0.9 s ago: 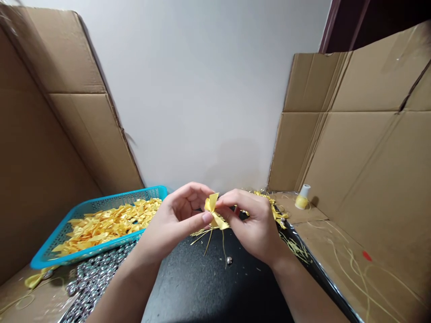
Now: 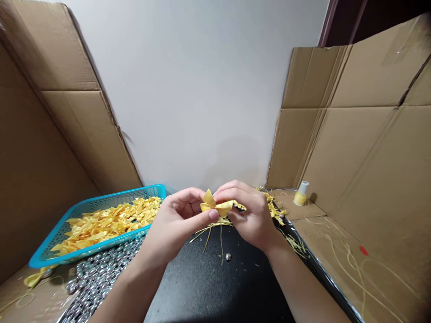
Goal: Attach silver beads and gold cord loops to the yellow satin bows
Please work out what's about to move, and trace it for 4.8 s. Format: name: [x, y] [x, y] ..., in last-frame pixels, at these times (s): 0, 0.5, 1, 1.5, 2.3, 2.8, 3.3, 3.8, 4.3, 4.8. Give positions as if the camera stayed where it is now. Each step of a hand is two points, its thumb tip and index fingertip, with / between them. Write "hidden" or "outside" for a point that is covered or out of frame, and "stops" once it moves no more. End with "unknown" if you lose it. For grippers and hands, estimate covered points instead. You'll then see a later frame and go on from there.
yellow satin bow: [214, 205] [212, 203] [210, 193] [213, 189] [223, 203] [226, 208] [270, 246] [230, 238] [239, 257] [225, 250]
silver bead: [228, 257] [228, 257] [228, 257] [228, 257] [228, 257] [228, 257] [230, 253] [217, 197] [215, 197] [220, 196]
needle with gold cord: hidden hidden hidden hidden [260, 174] [262, 176] [243, 184] [228, 190] [223, 196] [222, 195]
left hand: [219, 212]/[212, 206] [218, 206]/[210, 201] [221, 200]/[213, 198] [220, 192]/[214, 191] [227, 203]/[222, 204] [228, 210]/[226, 212] [227, 265]/[231, 259] [217, 196]/[217, 203] [218, 197]/[218, 199] [217, 195]/[217, 193]
right hand: [222, 203]/[215, 208] [230, 197]/[218, 197] [220, 193]/[217, 197] [223, 191]/[219, 196] [265, 172]/[267, 168] [269, 165]/[269, 160] [259, 167]/[259, 162] [228, 193]/[228, 198] [228, 200]/[219, 205] [223, 196]/[220, 202]

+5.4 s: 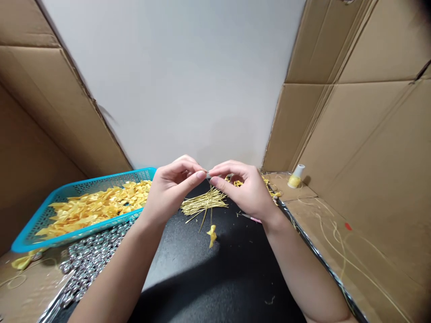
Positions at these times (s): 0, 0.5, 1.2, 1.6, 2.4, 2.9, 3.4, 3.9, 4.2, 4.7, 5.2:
yellow satin bow: [212, 235] [223, 230] [249, 215] [256, 217] [240, 223] [225, 257] [227, 204] [225, 206] [231, 223] [233, 207] [216, 179]
needle with gold cord: [208, 172] [229, 162] [251, 152] [262, 147] [250, 146] [223, 165] [227, 165] [252, 150] [247, 151] [248, 151] [228, 178]
left hand: [206, 173]/[204, 180] [223, 186]/[225, 195] [240, 203]/[261, 215] [236, 199]/[255, 213] [244, 224]/[244, 229] [236, 259]/[234, 257] [231, 197]/[225, 201] [227, 208]/[229, 205] [228, 223]/[231, 222] [231, 201]/[227, 204] [213, 178]/[211, 182]
right hand: [210, 178]/[208, 179] [221, 166]/[219, 166] [262, 143]/[259, 142] [263, 142]/[259, 142] [246, 151]/[241, 154] [219, 173]/[217, 176] [224, 174]/[222, 176] [247, 155]/[243, 159] [242, 157]/[238, 161] [243, 158]/[240, 161] [233, 185]/[226, 176]

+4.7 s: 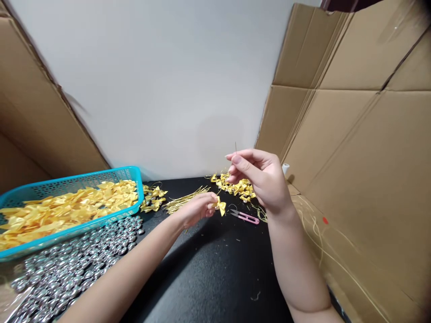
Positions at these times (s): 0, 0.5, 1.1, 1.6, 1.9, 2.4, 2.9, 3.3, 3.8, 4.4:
yellow satin bow: [220, 206] [204, 179] [203, 180] [183, 177] [180, 193] [195, 182] [194, 175] [199, 181] stops
silver bead: hidden hidden [209, 223] [191, 215] [187, 230] [202, 214] [205, 213] [209, 224] [205, 229] [203, 228]
needle with gold cord: [236, 150] [214, 177] [214, 184] [211, 176] [211, 177] [210, 179] [210, 180] [205, 187] stops
left hand: [219, 201]/[215, 203] [201, 178]/[199, 181] [200, 178]/[196, 182] [188, 174]/[184, 175] [196, 181]/[199, 176] [195, 175]/[204, 181] [196, 180]/[197, 177] [202, 186]/[195, 189] [202, 189]/[195, 193] [202, 189]/[196, 193]
right hand: [230, 157]/[227, 159] [219, 185]/[212, 176] [216, 184]/[215, 196] [211, 176]/[211, 182] [188, 190]/[182, 192] [196, 174]/[189, 175] [213, 176]/[201, 174] [209, 194]/[219, 183] stops

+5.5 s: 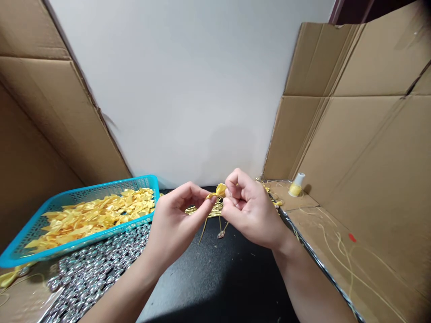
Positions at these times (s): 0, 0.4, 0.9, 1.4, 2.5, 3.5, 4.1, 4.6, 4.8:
yellow satin bow: [218, 192] [217, 192] [216, 192] [211, 188] [207, 191] stops
silver bead: [221, 234] [225, 231] [219, 231] [215, 237] [227, 241] [219, 237] stops
needle with gold cord: [222, 199] [222, 199] [220, 199] [218, 198] [214, 196] stops
left hand: [216, 199]/[211, 203] [215, 200]/[212, 204] [214, 200]/[211, 204] [206, 203]/[208, 205] [208, 199]/[209, 193] [206, 200]/[209, 189] stops
right hand: [224, 206]/[234, 200] [222, 206]/[234, 201] [222, 206]/[233, 203] [222, 202]/[233, 202] [222, 197]/[218, 206] stops

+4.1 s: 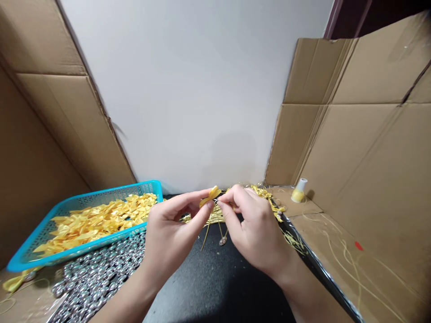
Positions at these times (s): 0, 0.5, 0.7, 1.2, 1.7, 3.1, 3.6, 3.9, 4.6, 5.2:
yellow satin bow: [211, 196] [211, 196] [210, 196] [212, 197] [211, 198] [213, 195] [208, 189] [204, 191] [213, 192] [215, 191]
silver bead: [223, 240] [225, 238] [223, 241] [225, 240] [224, 236] [218, 237] [215, 238] [213, 238] [215, 234] [207, 223]
needle with gold cord: [217, 200] [217, 200] [217, 200] [216, 200] [215, 200] [215, 201] [216, 196] [213, 196] [214, 199] [211, 186]
left hand: [211, 205]/[213, 195] [212, 204]/[214, 194] [212, 205]/[214, 194] [213, 206]/[217, 195] [214, 205]/[217, 196] [211, 203]/[216, 196] [212, 197]/[204, 179] [208, 195]/[205, 189] [206, 203]/[209, 205] [205, 198]/[210, 199]
right hand: [223, 200]/[222, 210] [224, 201]/[222, 213] [224, 201]/[223, 211] [223, 201]/[221, 213] [220, 199]/[218, 209] [219, 204]/[231, 218] [220, 200]/[231, 216] [217, 201]/[227, 218] [217, 203]/[227, 221] [219, 203]/[220, 187]

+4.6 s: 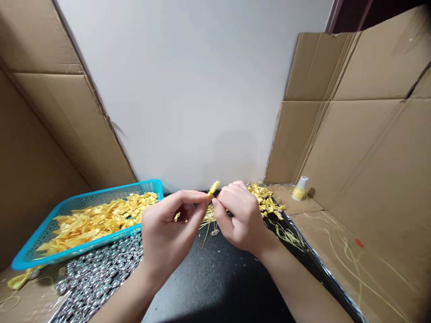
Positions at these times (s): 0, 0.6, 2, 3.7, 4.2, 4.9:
yellow satin bow: [212, 190] [214, 190] [220, 196] [251, 233] [249, 235] [248, 236]
silver bead: [215, 232] [207, 222] hidden [254, 237] [249, 239] hidden
needle with gold cord: [213, 197] [210, 185] [219, 179] [241, 179] [246, 178] [249, 174]
left hand: [206, 201]/[208, 203] [204, 196]/[210, 198] [214, 194]/[218, 196] [253, 239]/[255, 232] [255, 242]/[256, 238] [253, 242]/[254, 231]
right hand: [216, 202]/[226, 220] [219, 201]/[219, 186] [217, 179]/[220, 178] [238, 177]/[240, 178] [244, 180]/[247, 180] [248, 175]/[250, 176]

